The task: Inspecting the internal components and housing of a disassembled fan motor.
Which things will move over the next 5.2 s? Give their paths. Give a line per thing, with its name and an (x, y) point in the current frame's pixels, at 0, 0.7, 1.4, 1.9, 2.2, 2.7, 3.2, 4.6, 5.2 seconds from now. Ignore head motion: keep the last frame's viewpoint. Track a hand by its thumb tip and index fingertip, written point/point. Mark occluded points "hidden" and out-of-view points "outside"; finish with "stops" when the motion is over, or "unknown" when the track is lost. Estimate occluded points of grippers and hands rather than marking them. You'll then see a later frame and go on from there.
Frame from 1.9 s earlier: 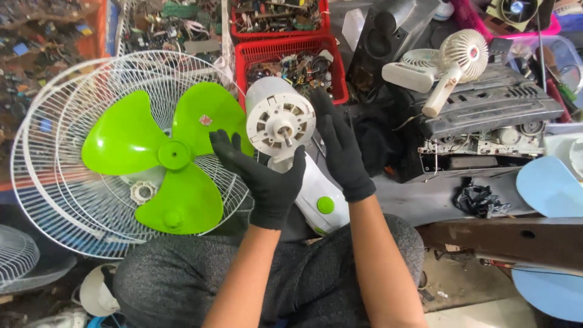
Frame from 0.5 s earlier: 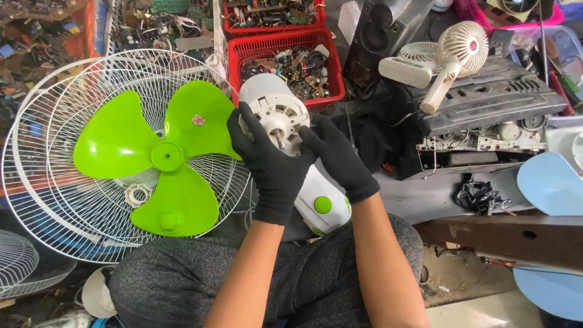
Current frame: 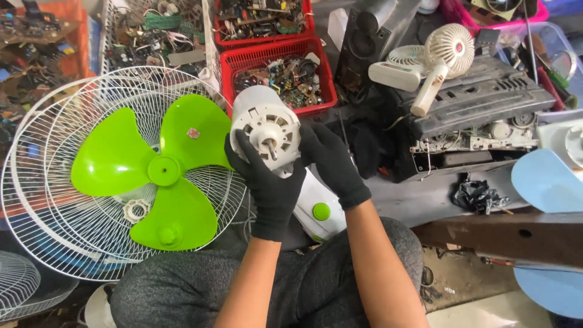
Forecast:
left hand: (297, 155)/(238, 128) (286, 158)/(262, 153) (275, 161)/(269, 169) (261, 169)/(273, 176) (267, 165)/(273, 175) (269, 170)/(262, 167) (265, 134)/(237, 95) (258, 120)/(243, 100) (256, 119)/(242, 104)
right hand: (300, 126)/(295, 135) (291, 135)/(299, 154) (272, 145)/(298, 115) (268, 157)/(293, 128) (268, 157)/(292, 130) (263, 155)/(298, 118) (295, 138)/(299, 132) (300, 132)/(296, 151) (298, 129)/(295, 146)

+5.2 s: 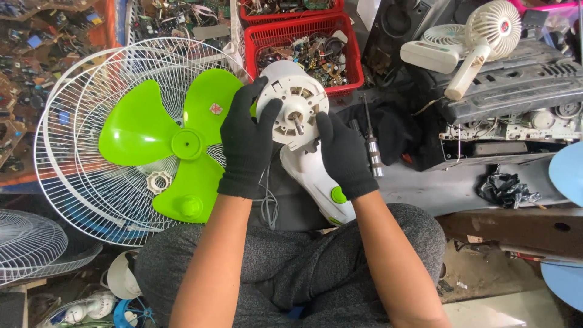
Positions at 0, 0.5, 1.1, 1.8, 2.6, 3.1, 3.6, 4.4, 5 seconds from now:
left hand: (278, 96)/(264, 80) (271, 102)/(261, 86) (300, 151)/(283, 135) (288, 149)/(282, 133) (288, 142)/(291, 148) (295, 152)/(290, 143) (289, 142)/(290, 145) (287, 143)/(284, 142) (285, 149)/(284, 144)
right hand: (322, 108)/(316, 127) (322, 113)/(315, 132) (322, 110)/(316, 135) (321, 104)/(316, 133) (322, 108)/(316, 134) (321, 113)/(317, 134) (323, 114)/(316, 133) (316, 111)/(327, 86) (319, 113)/(316, 116)

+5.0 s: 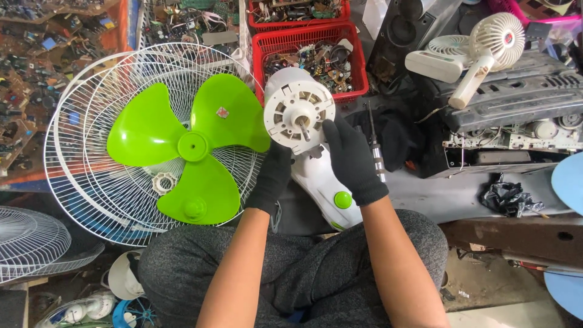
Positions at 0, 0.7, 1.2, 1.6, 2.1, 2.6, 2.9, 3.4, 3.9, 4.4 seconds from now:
left hand: (289, 152)/(289, 147) (288, 151)/(290, 147) (287, 150)/(290, 148) (294, 158)/(288, 145) (291, 141)/(287, 137) (304, 154)/(288, 149) (308, 143)/(292, 153) (305, 143)/(291, 129) (296, 146)/(292, 146) (286, 147)/(287, 150)
right hand: (327, 117)/(322, 120) (327, 116)/(323, 128) (322, 117)/(319, 130) (297, 132)/(318, 121) (296, 134)/(321, 119) (295, 134)/(319, 118) (299, 135)/(320, 126) (302, 135)/(321, 128) (330, 131)/(330, 126) (331, 130)/(331, 130)

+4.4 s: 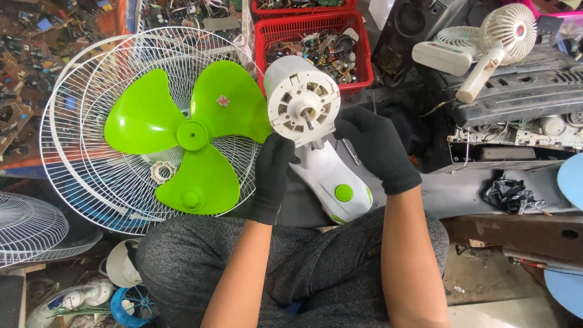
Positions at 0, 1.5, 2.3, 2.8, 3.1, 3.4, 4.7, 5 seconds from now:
left hand: (291, 141)/(291, 144) (321, 135)/(261, 106) (327, 129)/(260, 106) (327, 133)/(265, 105) (327, 132)/(265, 101) (328, 133)/(264, 102) (308, 139)/(286, 137) (311, 138)/(292, 139)
right hand: (337, 124)/(338, 124) (337, 124)/(334, 125) (332, 109)/(330, 131) (333, 113)/(333, 133) (335, 106)/(331, 129) (336, 108)/(329, 129) (318, 116)/(343, 78) (292, 123)/(326, 85)

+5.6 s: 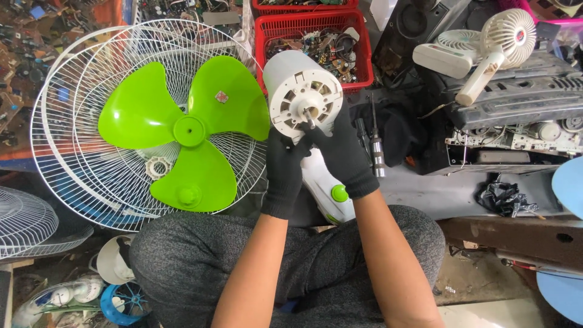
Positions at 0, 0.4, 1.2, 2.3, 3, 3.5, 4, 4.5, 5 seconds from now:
left hand: (313, 132)/(297, 128) (311, 133)/(295, 130) (294, 139)/(293, 141) (290, 137)/(293, 142) (300, 141)/(272, 110) (287, 107)/(267, 59) (289, 108)/(270, 51) (292, 110)/(267, 84) (290, 120)/(266, 114)
right hand: (297, 123)/(334, 92) (297, 120)/(330, 89) (297, 132)/(333, 86) (299, 135)/(330, 88) (306, 131)/(330, 87) (320, 130)/(336, 89) stops

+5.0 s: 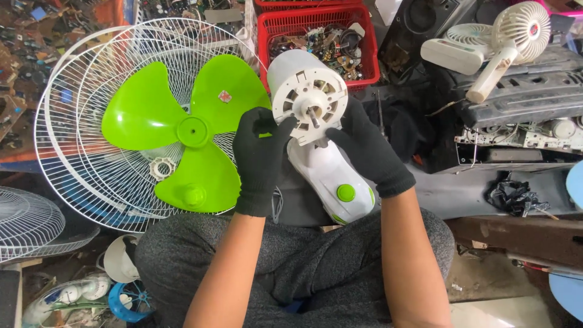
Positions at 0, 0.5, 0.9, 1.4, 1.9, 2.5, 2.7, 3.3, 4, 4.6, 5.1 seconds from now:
left hand: (294, 122)/(269, 116) (292, 114)/(279, 116) (291, 117)/(271, 117) (306, 94)/(282, 68) (300, 93)/(279, 75) (298, 86)/(278, 70) (297, 84)/(276, 69) (298, 100)/(277, 73) (298, 99)/(277, 73) (298, 102)/(270, 62) (335, 128)/(266, 91)
right hand: (327, 132)/(340, 96) (327, 131)/(341, 97) (325, 129)/(338, 92) (323, 126)/(345, 98) (315, 117)/(336, 102) (329, 113)/(343, 105) (348, 112)/(342, 112) (339, 125)/(334, 129) (335, 130)/(330, 129) (336, 133)/(333, 130) (337, 118)/(332, 106)

